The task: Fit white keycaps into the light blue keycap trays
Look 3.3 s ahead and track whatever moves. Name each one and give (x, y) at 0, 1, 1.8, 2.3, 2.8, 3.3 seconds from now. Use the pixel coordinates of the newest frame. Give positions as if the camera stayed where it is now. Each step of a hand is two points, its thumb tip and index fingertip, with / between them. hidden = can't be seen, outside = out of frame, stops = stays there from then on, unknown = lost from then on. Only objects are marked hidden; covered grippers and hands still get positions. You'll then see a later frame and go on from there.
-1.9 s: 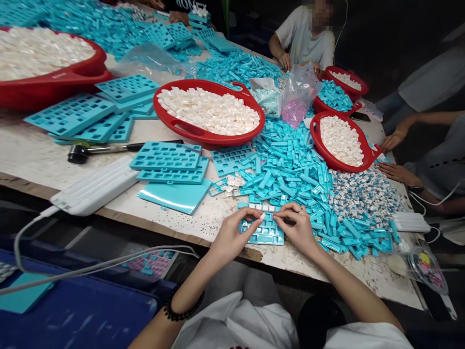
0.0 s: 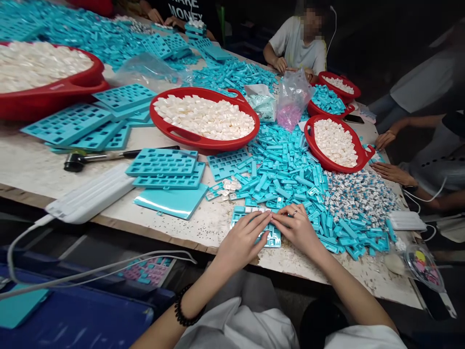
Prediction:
right hand: (273, 220)/(268, 217) (279, 227)/(268, 219) stops

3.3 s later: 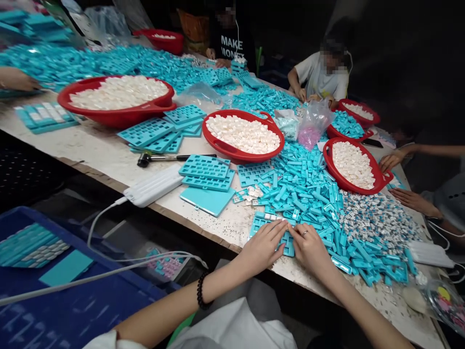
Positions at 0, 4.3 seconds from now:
left hand: (283, 244)/(291, 226) (272, 291)/(289, 263)
right hand: (295, 237)/(284, 227) (339, 199)/(339, 196)

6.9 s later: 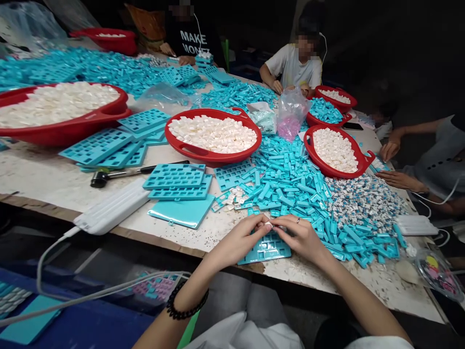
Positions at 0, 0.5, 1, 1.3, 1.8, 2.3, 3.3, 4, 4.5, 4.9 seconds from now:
small white and blue key switch: hidden hidden hidden hidden hidden hidden hidden (340, 191) (337, 188) (272, 225)
left hand: (273, 225)/(272, 232) (266, 222)/(270, 216) (264, 225)/(271, 223) (266, 223)/(273, 220) (267, 229)/(269, 218) (272, 239)/(273, 221) (271, 238)/(273, 226) (272, 240)/(276, 230) (275, 236)/(277, 227) (273, 226)/(280, 226)
right hand: (276, 231)/(268, 223) (273, 231)/(273, 227) (272, 231)/(273, 229) (273, 229)/(272, 229) (272, 232)/(270, 231) (271, 236)/(267, 235) (278, 230)/(272, 226) (339, 190)/(339, 187) (337, 187)/(336, 184) (277, 227)/(272, 223)

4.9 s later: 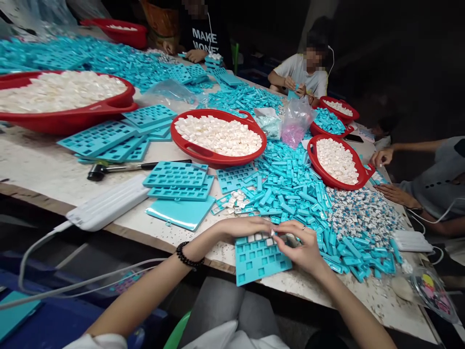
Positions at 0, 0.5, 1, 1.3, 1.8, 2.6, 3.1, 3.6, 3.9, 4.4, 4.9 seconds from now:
white keycap: hidden hidden hidden (232, 214) (250, 230) (265, 236) (266, 237) (269, 237) stops
left hand: (273, 234)/(280, 234) (260, 233)/(269, 225) (248, 228)/(250, 214) (233, 217)/(236, 211) (249, 231)/(249, 225) (257, 245)/(266, 237) (256, 251)/(273, 237) (257, 259)/(272, 238) (259, 261)/(273, 238) (256, 263)/(272, 240) (257, 265)/(274, 240)
right hand: (278, 236)/(274, 231) (266, 240)/(262, 237) (267, 240)/(260, 238) (265, 240)/(260, 238) (264, 242)/(259, 236) (266, 240)/(264, 236) (267, 239)/(263, 237) (268, 239)/(265, 237) (268, 239)/(266, 237) (267, 241)/(265, 234) (313, 207)/(307, 205)

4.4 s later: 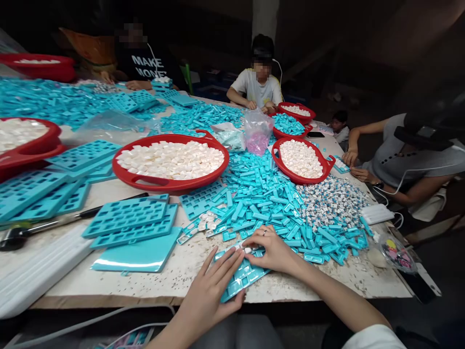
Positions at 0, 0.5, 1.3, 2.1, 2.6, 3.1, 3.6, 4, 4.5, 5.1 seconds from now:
small white and blue key switch: hidden hidden (307, 202) (295, 203) (281, 213) (246, 245) (230, 262) hidden hidden hidden
left hand: (238, 283)/(248, 254) (238, 284)/(250, 253) (227, 269)/(235, 249) (247, 278)/(257, 248) (242, 278)/(253, 249) (222, 274)/(225, 249) (223, 263)/(214, 236) (217, 260)/(214, 236) (215, 259)/(214, 236) (201, 247)/(206, 233)
right hand: (246, 255)/(243, 249) (283, 209)/(277, 208) (307, 204)/(307, 200) (295, 205)/(292, 202) (282, 215)/(279, 212) (246, 250)/(241, 245) (234, 263)/(229, 261) (235, 261)/(230, 258) (235, 260)/(230, 259) (238, 256)/(232, 251)

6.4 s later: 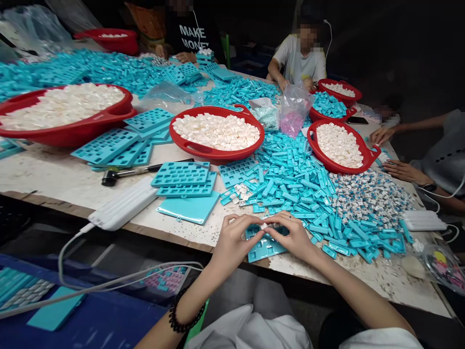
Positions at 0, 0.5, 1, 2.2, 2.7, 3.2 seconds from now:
left hand: (263, 228)/(262, 225) (261, 230)/(264, 228) (261, 231)/(267, 227) (265, 247)/(270, 227) (264, 243)/(273, 228) (263, 239)/(272, 229)

